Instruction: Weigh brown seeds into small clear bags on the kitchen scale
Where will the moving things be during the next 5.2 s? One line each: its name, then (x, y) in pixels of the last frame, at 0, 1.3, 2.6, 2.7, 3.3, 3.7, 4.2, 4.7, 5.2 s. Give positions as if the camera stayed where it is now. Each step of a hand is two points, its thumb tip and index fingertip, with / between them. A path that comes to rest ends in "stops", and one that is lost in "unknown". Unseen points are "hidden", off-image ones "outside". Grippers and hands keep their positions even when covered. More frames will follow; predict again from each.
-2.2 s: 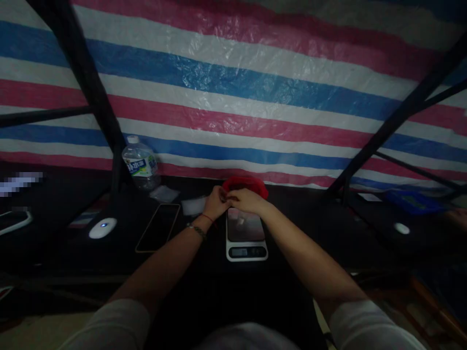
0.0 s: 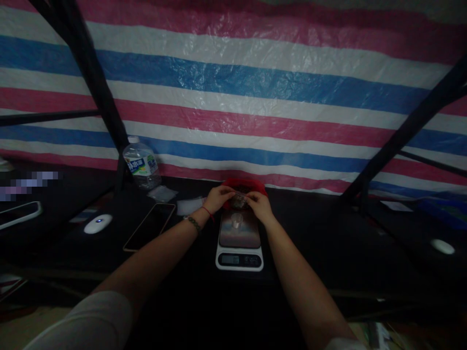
small clear zip bag: (239, 199) (235, 204) (239, 195) (242, 193) (249, 192) (264, 200) (282, 211) stops
small clear zip bag: hidden hidden hidden hidden hidden hidden (203, 202) (206, 186) (245, 194)
left hand: (234, 194)/(235, 193) (236, 203)/(237, 203) (233, 193)/(231, 192) (237, 198)/(235, 192) (232, 197)/(234, 193) (210, 195)/(206, 186) (204, 210)/(209, 195) (211, 192)/(211, 173) (240, 204)/(250, 191)
right hand: (245, 198)/(244, 198) (239, 202)/(237, 204) (240, 200)/(240, 192) (242, 197)/(243, 191) (249, 193)/(250, 189) unknown

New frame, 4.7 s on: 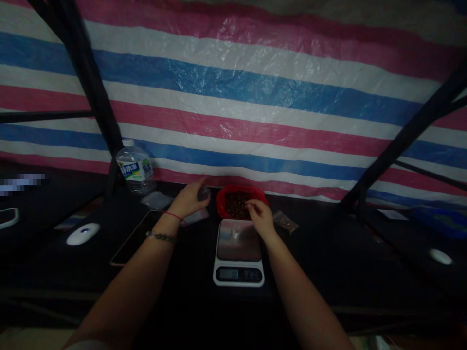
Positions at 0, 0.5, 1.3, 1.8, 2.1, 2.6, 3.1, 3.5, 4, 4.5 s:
small clear zip bag: (204, 193) (246, 203) (247, 199) (244, 202) (243, 202) (236, 197) (233, 206) (219, 200) (219, 203) (216, 205)
left hand: (209, 199)/(210, 179) (240, 213)/(250, 200) (239, 213)/(242, 210) (236, 212)/(236, 214) (234, 208)/(232, 212) (237, 215)/(239, 213) (233, 219)/(238, 196) (225, 207)/(224, 190) (228, 211)/(224, 196) (224, 213)/(224, 203)
right hand: (249, 206)/(245, 205) (245, 206)/(242, 209) (240, 211)/(239, 212) (240, 212)/(239, 216) (245, 211)/(247, 218) (245, 210)/(237, 205) (228, 215)/(227, 204) (237, 207)/(233, 200) (233, 216)/(229, 203) (237, 207)/(231, 206)

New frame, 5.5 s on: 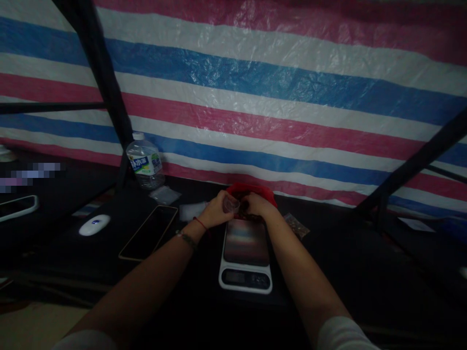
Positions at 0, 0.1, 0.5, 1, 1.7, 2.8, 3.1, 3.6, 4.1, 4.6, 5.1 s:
tiny clear measuring cup: (236, 207) (236, 207) (236, 206) (238, 206) (239, 205) (232, 199) (234, 199) (236, 202) (235, 198) stops
left hand: (232, 213)/(233, 201) (232, 212)/(233, 200) (235, 211)/(232, 200) (239, 212)/(233, 201) (241, 211)/(235, 199) (233, 201)/(224, 195) (235, 203)/(226, 196) (236, 207)/(231, 198) (236, 205)/(229, 198) (235, 204)/(231, 194) (233, 202)/(228, 193)
right hand: (247, 210)/(242, 206) (248, 206)/(243, 205) (249, 204)/(244, 202) (242, 203)/(236, 201) (239, 200)/(238, 197) (240, 208)/(234, 203) (242, 206)/(237, 206) (240, 199)/(234, 197) (246, 192)/(235, 191) (242, 208)/(235, 202) (243, 207)/(236, 203)

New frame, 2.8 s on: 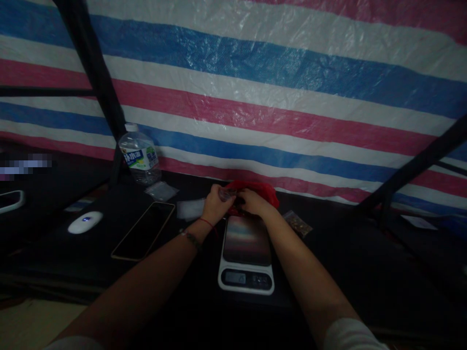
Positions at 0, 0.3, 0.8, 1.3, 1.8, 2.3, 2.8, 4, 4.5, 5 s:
left hand: (233, 198)/(224, 192) (235, 200)/(226, 193) (237, 204)/(231, 195) (236, 202)/(229, 195) (235, 201)/(231, 191) (233, 199)/(228, 189) (236, 203)/(232, 193) stops
right hand: (240, 205)/(234, 200) (243, 203)/(237, 203) (241, 196)/(235, 194) (247, 188)/(236, 187) (242, 206)/(236, 199) (243, 204)/(236, 199) (246, 193)/(241, 191) (241, 194)/(234, 192) stops

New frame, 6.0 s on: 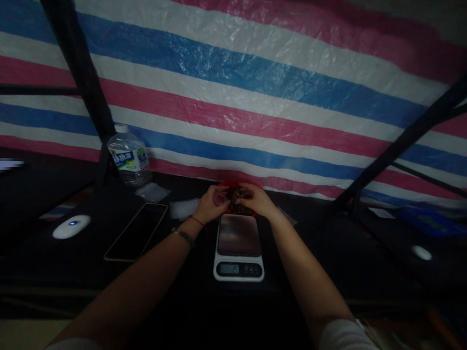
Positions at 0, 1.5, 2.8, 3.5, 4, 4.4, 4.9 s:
small clear zip bag: (220, 197) (237, 194) (225, 204) (224, 203) (232, 210) (231, 207) (212, 190)
tiny clear measuring cup: (239, 195) (241, 230) (241, 230) (244, 218) (242, 208) (241, 205) (240, 221)
left hand: (229, 201)/(223, 191) (226, 198)/(224, 184) (233, 215)/(231, 197) (233, 214)/(230, 199) (243, 222)/(238, 205) (239, 218)/(238, 205) (218, 191)/(216, 184)
right hand: (237, 203)/(235, 186) (246, 201)/(241, 195) (253, 208)/(245, 205) (245, 230)/(238, 214) (240, 217)/(241, 204) (242, 213)/(241, 196) (241, 230)/(235, 213)

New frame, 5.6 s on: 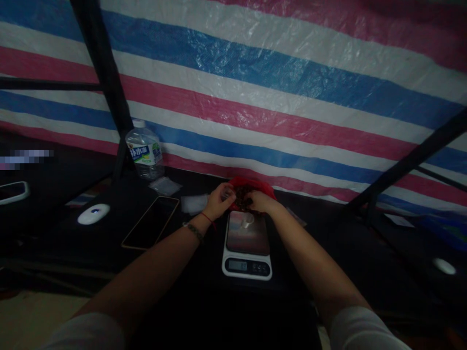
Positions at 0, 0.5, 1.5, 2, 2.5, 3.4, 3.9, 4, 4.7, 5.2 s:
small clear zip bag: (226, 193) (233, 206) (237, 203) (238, 204) (236, 197) (232, 194) (232, 196) (232, 199) (230, 197) (237, 209)
tiny clear measuring cup: (247, 220) (247, 220) (244, 201) (244, 205) (244, 196) (239, 193) (239, 194) (239, 198) (236, 198) (246, 209)
left hand: (235, 197)/(233, 189) (241, 218)/(243, 206) (246, 211)/(241, 208) (246, 212)/(242, 207) (244, 203)/(242, 193) (240, 199)/(238, 191) (239, 202)/(236, 196) (239, 205)/(236, 200) (239, 203)/(236, 198) (244, 219)/(248, 210)
right hand: (248, 207)/(243, 203) (249, 201)/(244, 200) (245, 205)/(241, 201) (243, 202)/(241, 201) (255, 221)/(252, 218) (247, 211)/(241, 206) (259, 205)/(253, 205) (263, 211)/(258, 212) (262, 205)/(258, 208) (252, 202)/(248, 203)

